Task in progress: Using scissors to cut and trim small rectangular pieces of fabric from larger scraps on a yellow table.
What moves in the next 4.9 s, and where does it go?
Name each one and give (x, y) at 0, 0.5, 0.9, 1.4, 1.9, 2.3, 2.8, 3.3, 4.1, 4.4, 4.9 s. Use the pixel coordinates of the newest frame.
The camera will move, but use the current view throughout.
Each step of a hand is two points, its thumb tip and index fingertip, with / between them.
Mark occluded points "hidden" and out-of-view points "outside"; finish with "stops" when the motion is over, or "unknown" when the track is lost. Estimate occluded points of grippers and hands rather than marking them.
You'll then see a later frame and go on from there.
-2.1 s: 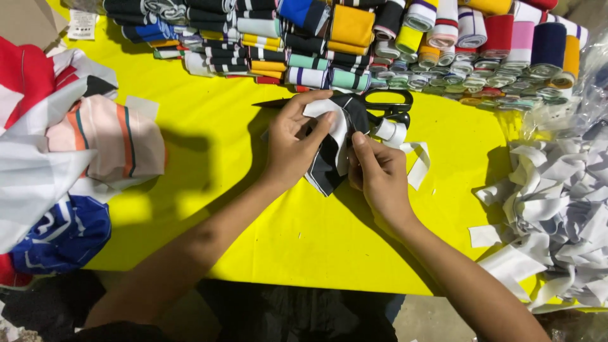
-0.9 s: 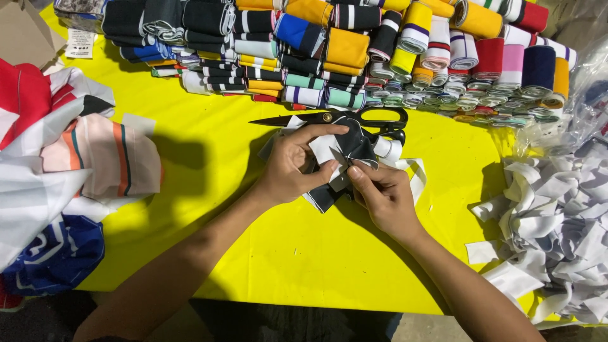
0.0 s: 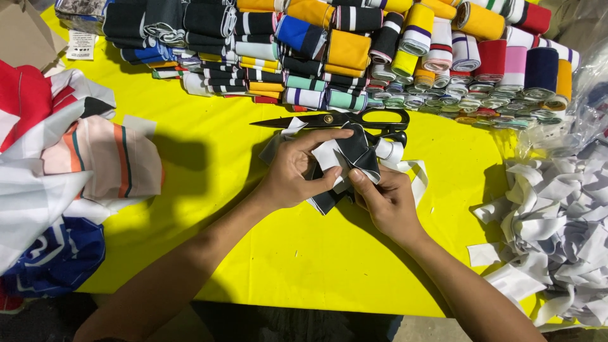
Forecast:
black and white fabric strip: (350, 153) (353, 154) (355, 155) (355, 158) (357, 158) (357, 160) (358, 159) (360, 159) (356, 157) (339, 165) (346, 168)
red and green thread snips: (347, 166) (348, 169) (348, 170) (347, 172) (347, 173) (348, 174) (348, 173) (350, 173) (353, 174) (385, 176) (387, 168)
left hand: (340, 173)/(349, 133) (340, 179)/(349, 142) (337, 171)/(349, 136) (338, 174)/(354, 140) (333, 179)/(353, 142) (332, 180)/(356, 141) (333, 183)/(357, 142) (334, 184)/(360, 142) (323, 173)/(351, 135) (317, 142)/(324, 134) (334, 161)/(332, 124)
right hand: (353, 175)/(347, 199) (352, 173)/(355, 203) (352, 174)/(357, 205) (350, 176)/(360, 210) (352, 174)/(358, 206) (351, 174)/(353, 202) (352, 175)/(350, 199) (353, 173)/(348, 195) (358, 172)/(345, 194) (404, 179)/(378, 176) (350, 178)/(367, 178)

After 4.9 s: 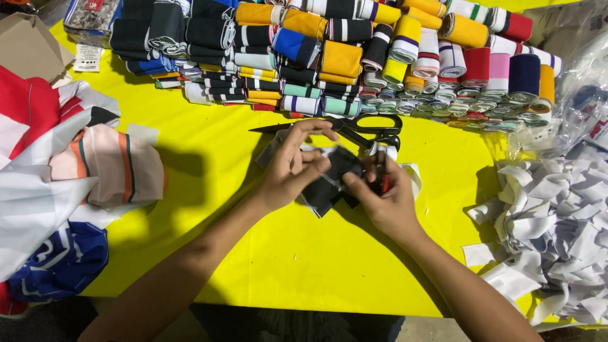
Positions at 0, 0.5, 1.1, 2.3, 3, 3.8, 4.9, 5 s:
black and white fabric strip: (342, 171) (359, 170) (352, 170) (336, 164) (334, 167) (334, 166) (336, 170) (336, 170)
red and green thread snips: (382, 171) (401, 167) (388, 167) (348, 173) (347, 178) stops
left hand: (330, 164)/(328, 129) (333, 171)/(335, 168) (339, 175)/(343, 157) (334, 178)/(339, 144) (335, 185)/(344, 152) (334, 185)/(346, 146) (338, 193)/(354, 153) (339, 194)/(354, 154)
right hand: (347, 181)/(363, 181) (367, 173)/(386, 177) (364, 172)/(377, 177) (348, 176)/(337, 170) (345, 180)/(332, 192) (344, 183)/(330, 183) (344, 184)/(330, 192) (344, 184)/(332, 197)

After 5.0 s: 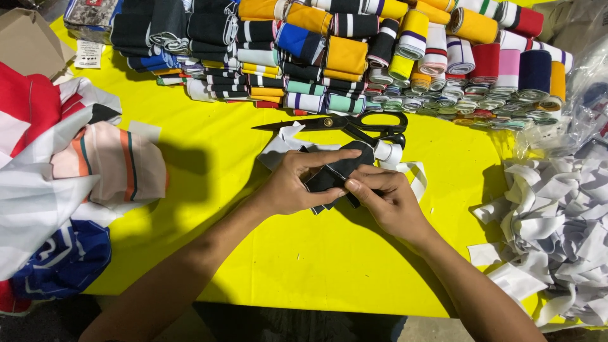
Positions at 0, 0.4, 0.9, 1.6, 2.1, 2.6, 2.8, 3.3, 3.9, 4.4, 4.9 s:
black and white fabric strip: (340, 168) (342, 167) (342, 167) (343, 168) (343, 170) (344, 169) (346, 172) (346, 172) (345, 172) (338, 156) (345, 180)
red and green thread snips: (350, 181) (349, 179) (347, 179) (348, 180) (348, 182) (349, 181) (350, 183) (349, 184) (349, 182) (367, 143) (392, 141)
left hand: (343, 192)/(359, 151) (338, 184)/(358, 147) (338, 187)/(358, 145) (336, 191)/(358, 153) (336, 190)/(361, 151) (339, 193)/(362, 152) (341, 195)/(366, 153) (340, 194)/(365, 152) (336, 196)/(361, 152) (313, 146)/(327, 123) (339, 174)/(347, 169)
right hand: (348, 182)/(336, 195) (348, 181)/(332, 182) (348, 183)/(333, 178) (345, 180)/(351, 212) (342, 185)/(352, 215) (344, 184)/(338, 206) (348, 186)/(334, 196) (347, 187)/(335, 202) (350, 187)/(350, 211) (375, 152)/(367, 143) (386, 147)/(387, 132)

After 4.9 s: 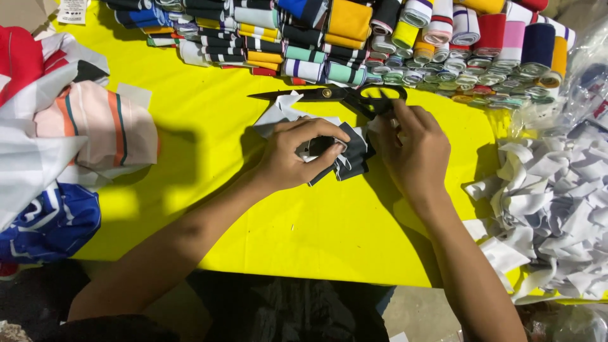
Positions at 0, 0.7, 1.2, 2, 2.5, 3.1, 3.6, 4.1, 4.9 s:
black and white fabric strip: (344, 150) (345, 151) (370, 124) (347, 166) (358, 157) (347, 155) (342, 160) (338, 157) (345, 169)
red and green thread snips: (391, 114) (418, 132) stops
left hand: (338, 144)/(346, 139) (341, 140)/(350, 137) (344, 151)/(323, 153) (330, 105)/(305, 81) (351, 131)/(332, 102) (354, 91)/(349, 119) (333, 107)/(348, 102) (321, 107)/(339, 91) (337, 131)/(372, 100)
right hand: (385, 121)/(386, 105) (344, 154)/(342, 150) (389, 117)/(386, 143) (356, 196)/(341, 203) (366, 142)/(355, 143) (365, 158)/(353, 163) (369, 162)/(360, 154) (352, 170)/(340, 171) (348, 146)/(359, 118)

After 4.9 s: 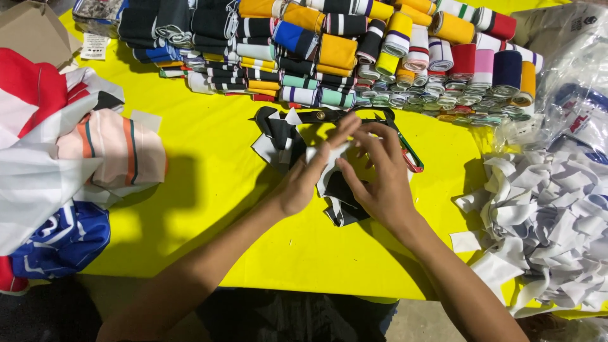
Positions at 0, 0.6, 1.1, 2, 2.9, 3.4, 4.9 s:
red and green thread snips: (409, 150) (409, 150) (409, 150) (402, 130) (358, 167) (356, 178) (355, 177)
left hand: (328, 145)/(360, 118) (339, 161)/(340, 179) (337, 150)/(344, 127) (335, 160)/(342, 155) (337, 175)/(344, 143) (336, 184)/(349, 155) (335, 188)/(350, 158)
right hand: (341, 160)/(350, 135) (371, 148)/(376, 144) (339, 180)/(346, 171) (399, 141)/(399, 138) (359, 172)/(347, 156) (353, 182)/(341, 178) (353, 182)/(338, 167)

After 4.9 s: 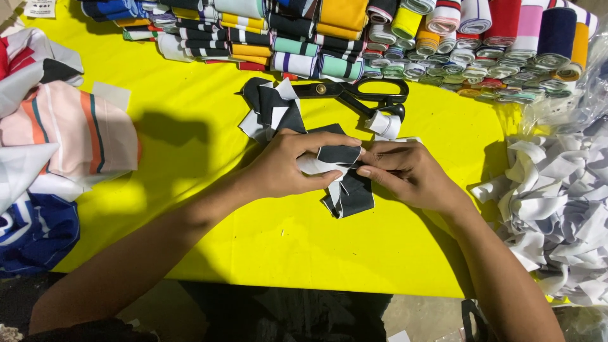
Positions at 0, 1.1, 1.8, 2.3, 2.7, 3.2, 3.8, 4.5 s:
right hand: (357, 169)/(340, 151) (351, 173)/(336, 159) (352, 173)/(339, 167) (350, 173)/(339, 174) (350, 175)/(339, 171) (348, 175)/(341, 178) (344, 175)/(343, 179) (341, 176)/(336, 172)

